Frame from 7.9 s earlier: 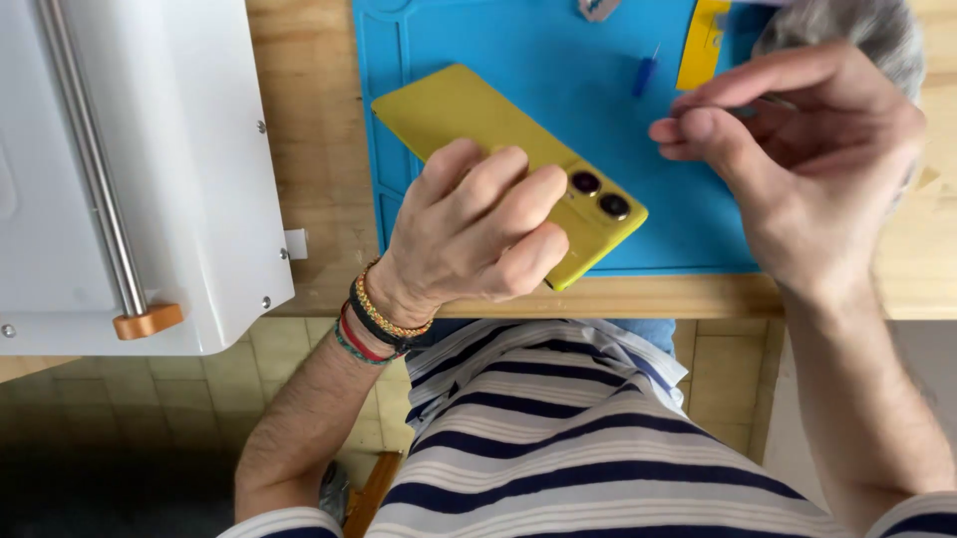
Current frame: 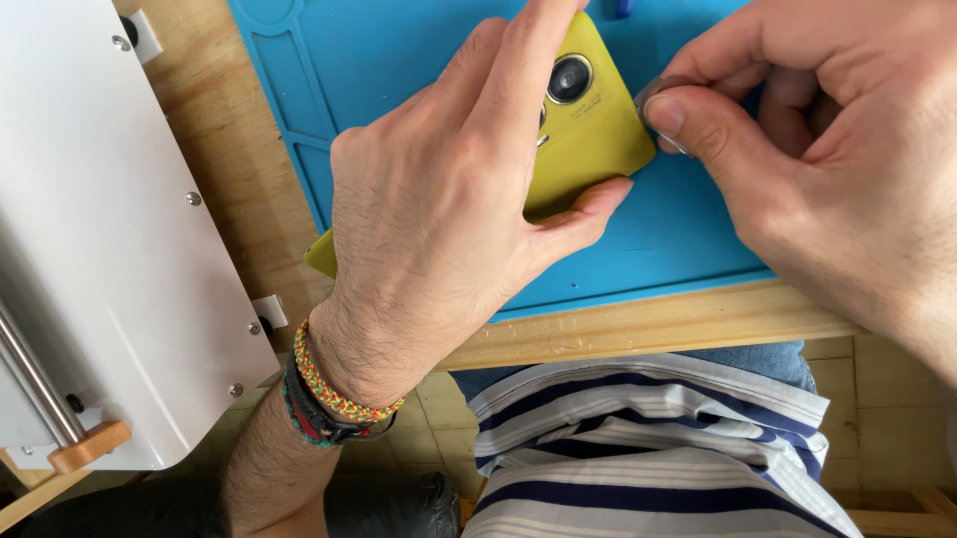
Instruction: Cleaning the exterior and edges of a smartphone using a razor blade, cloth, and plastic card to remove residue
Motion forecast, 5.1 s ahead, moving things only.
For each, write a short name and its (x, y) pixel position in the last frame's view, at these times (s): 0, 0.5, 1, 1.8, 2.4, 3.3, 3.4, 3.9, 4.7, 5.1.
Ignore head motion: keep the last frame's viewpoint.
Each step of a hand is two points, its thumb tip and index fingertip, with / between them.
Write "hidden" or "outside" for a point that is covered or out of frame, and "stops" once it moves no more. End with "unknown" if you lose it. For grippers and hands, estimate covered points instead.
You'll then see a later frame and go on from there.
yellow smartphone: (553, 157) (555, 160) (559, 159) (556, 159) (560, 162) (568, 167) (570, 167) (568, 167) (546, 138) (480, 160)
double-edge razor blade: (652, 105) (639, 92) (631, 78) (623, 67) (636, 70) (657, 114) (660, 116) (664, 125) (715, 50) outside
left hand: (612, 181)/outside (613, 177)/outside (616, 172)/outside (613, 173)/outside (616, 180)/outside (621, 174)/outside (620, 175)/outside (620, 176)/outside (614, 157)/(600, 31) (610, 199)/(658, 118)
right hand: (661, 92)/(660, 104) (658, 79)/(656, 91) (645, 65)/(648, 85) (650, 57)/(649, 81) (649, 78)/(652, 88) (658, 120)/(667, 133) (662, 122)/(671, 136) (666, 138)/(670, 141) (719, 65)/outside outside

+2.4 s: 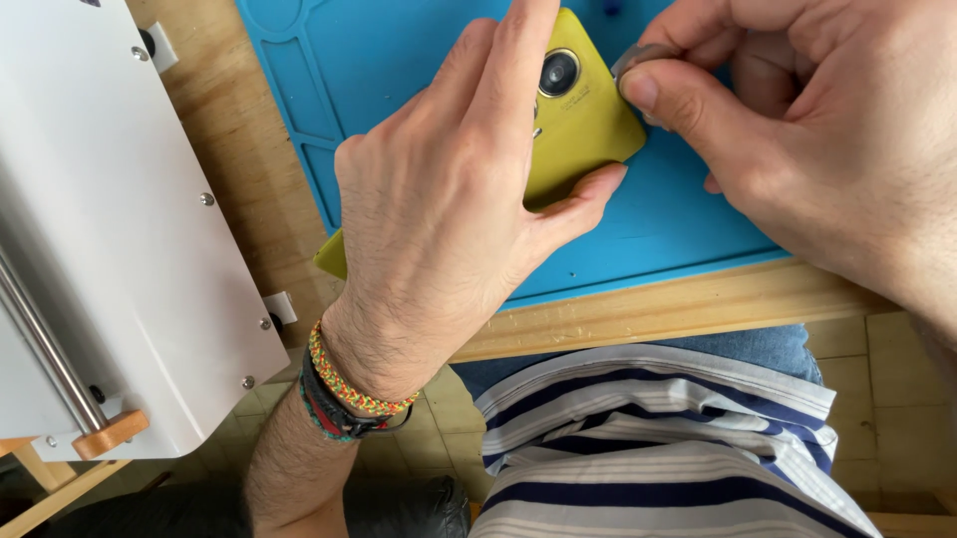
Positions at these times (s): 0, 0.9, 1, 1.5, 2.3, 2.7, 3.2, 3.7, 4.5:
yellow smartphone: (553, 152) (561, 157) (563, 157) (561, 158) (536, 127) (469, 154) (445, 170) (446, 179) (470, 169)
double-edge razor blade: (628, 64) (651, 106) (654, 108) (661, 117) (712, 34) outside stops
left hand: (610, 170)/outside (614, 165)/outside (614, 165)/outside (614, 166)/outside (604, 145)/(584, 22) (601, 187)/(643, 104) (589, 193)/(600, 135) (600, 190)/(599, 99) (630, 196)/(600, 39)
right hand: (637, 68)/(640, 79) (648, 110)/(657, 122) (652, 112)/(661, 125) (657, 128)/(660, 130) (701, 51)/outside outside unknown

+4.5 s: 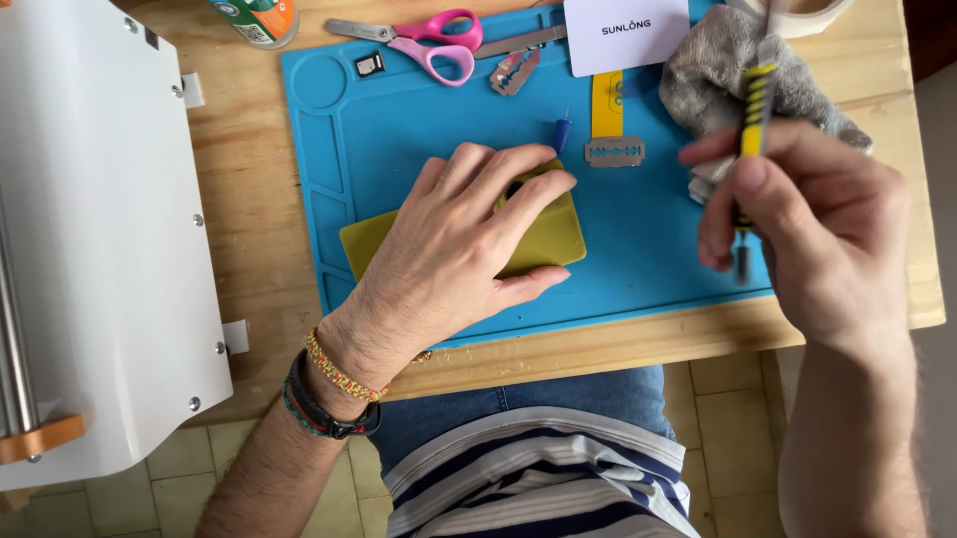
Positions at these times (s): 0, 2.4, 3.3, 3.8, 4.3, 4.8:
yellow smartphone: (467, 242) outside stops
yellow and black metal spudger: (752, 142) (585, 441) stops
grey cloth: (733, 90) (798, 351) (364, 500) (279, 478) (259, 470) (264, 454)
clear trigger spray bottle: outside outside outside outside (517, 493) (523, 474)
left hand: (563, 278)/(560, 181) outside/(598, 326) outside/(362, 532) (220, 461)/(229, 528) (181, 488)/(228, 527) (208, 478)/(253, 510)
right hand: (752, 162)/(711, 154) (937, 452)/(901, 351) outside unknown

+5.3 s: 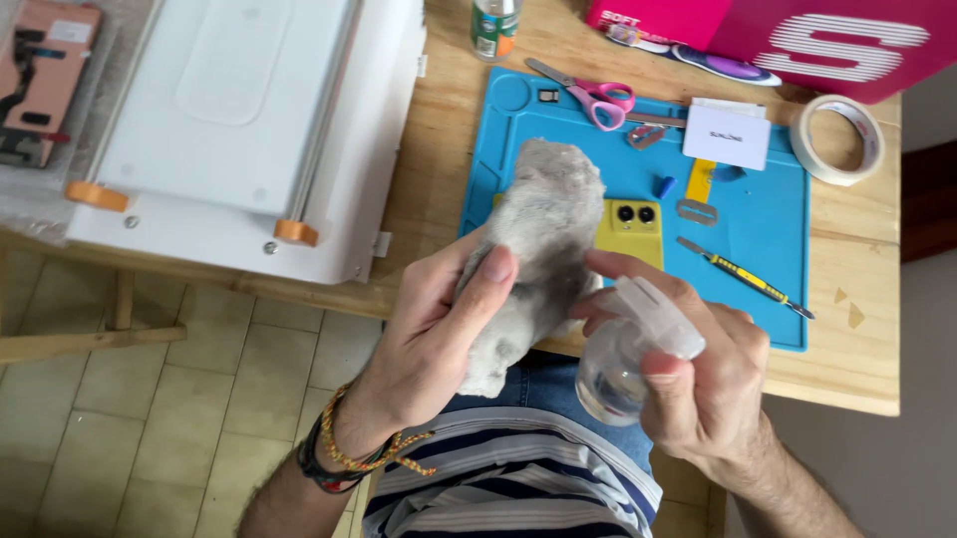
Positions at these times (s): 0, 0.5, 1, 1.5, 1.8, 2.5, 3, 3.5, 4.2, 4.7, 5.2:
yellow and black metal spudger: (748, 278) (748, 278) (748, 278) (748, 278) (748, 278) (748, 278) (748, 278) (951, 240) outside (955, 183) (640, 65)
grey cloth: (538, 251) (535, 311) (536, 336) (580, 325) (681, 356) (830, 361) (827, 352) (847, 405) (792, 307) (744, 303) (758, 361)
clear trigger spray bottle: (625, 356) (770, 214) (572, 1) hidden hidden hidden hidden (594, 22) stops
left hand: (504, 258)/(516, 293) (494, 294)/(510, 299) (519, 341)/(511, 354) (574, 328)/(569, 328) (695, 373)/(670, 353) (727, 303)/(732, 280) (705, 235)/(713, 213) (765, 246)/(759, 263) (808, 203)/(795, 191) (786, 230)/(788, 221) (646, 104)/(628, 87)
right hand: (663, 365)/(597, 271) (926, 141)/(783, 153) (786, 3)/(776, 56) unknown

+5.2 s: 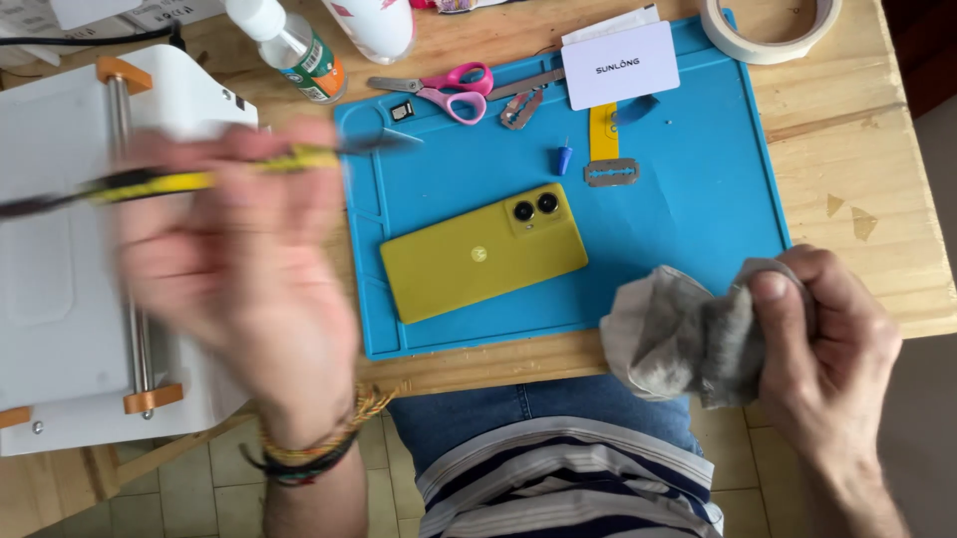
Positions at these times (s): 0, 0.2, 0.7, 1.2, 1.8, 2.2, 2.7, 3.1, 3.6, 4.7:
yellow and black metal spudger: (202, 178) (404, 163) (553, 221) (501, 190) (445, 169) (499, 194) (497, 192) (453, 178) (466, 196) (584, 307)
grey cloth: (703, 336) (695, 307) (624, 319) (616, 307) (623, 298) (604, 311) (590, 301) (623, 294) (594, 306) (641, 311)
left hand: (299, 183)/(275, 168) (464, 175)/(456, 160) (589, 235)/(588, 224) (520, 205)/(524, 187) (468, 177)/(472, 158) (525, 210)/(528, 191) (519, 207)/(518, 185) (478, 191)/(484, 162) (495, 216)/(495, 186) (561, 402)/(565, 367)
right hand: (763, 272)/(744, 289) (780, 264)/(740, 250) (641, 257)/(650, 270) (648, 238)/(624, 224) (650, 221)/(612, 217) (612, 243)/(610, 258) (597, 235)/(605, 258) (649, 220)/(635, 229) (605, 242)/(614, 259) (611, 241)/(617, 256)

